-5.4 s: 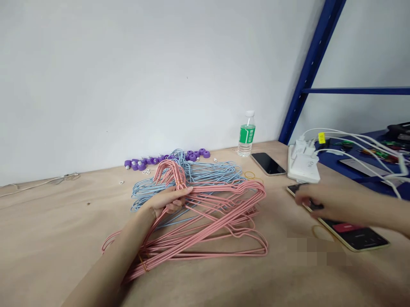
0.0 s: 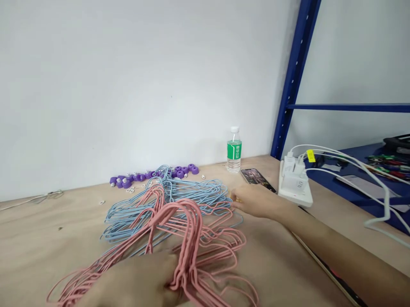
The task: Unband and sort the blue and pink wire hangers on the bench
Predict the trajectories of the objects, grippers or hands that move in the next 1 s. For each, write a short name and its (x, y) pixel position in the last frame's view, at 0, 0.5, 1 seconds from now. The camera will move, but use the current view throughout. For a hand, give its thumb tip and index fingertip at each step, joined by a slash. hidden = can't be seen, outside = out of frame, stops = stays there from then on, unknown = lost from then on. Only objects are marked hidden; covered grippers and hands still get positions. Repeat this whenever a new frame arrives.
bundle of pink wire hangers: hidden (183, 271) (194, 283)
right hand: (231, 202)/(234, 204) (202, 286)/(207, 272) (213, 265)/(209, 262)

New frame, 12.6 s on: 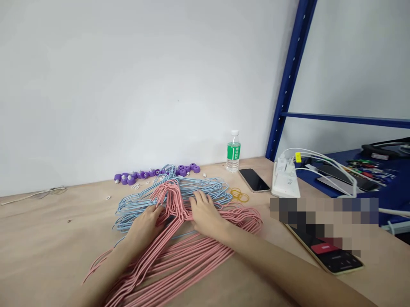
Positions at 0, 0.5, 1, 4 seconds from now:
bundle of pink wire hangers: (181, 240) (175, 219) (170, 212) (172, 193)
pile of pink wire hangers: (163, 226) (166, 212) (160, 207) (168, 196)
left hand: (160, 222)/(165, 216) (150, 180)/(148, 186) (167, 185)/(166, 192) (172, 221)/(178, 207)
right hand: (193, 220)/(190, 204) (194, 205)/(190, 203) (190, 195)/(187, 193) unknown

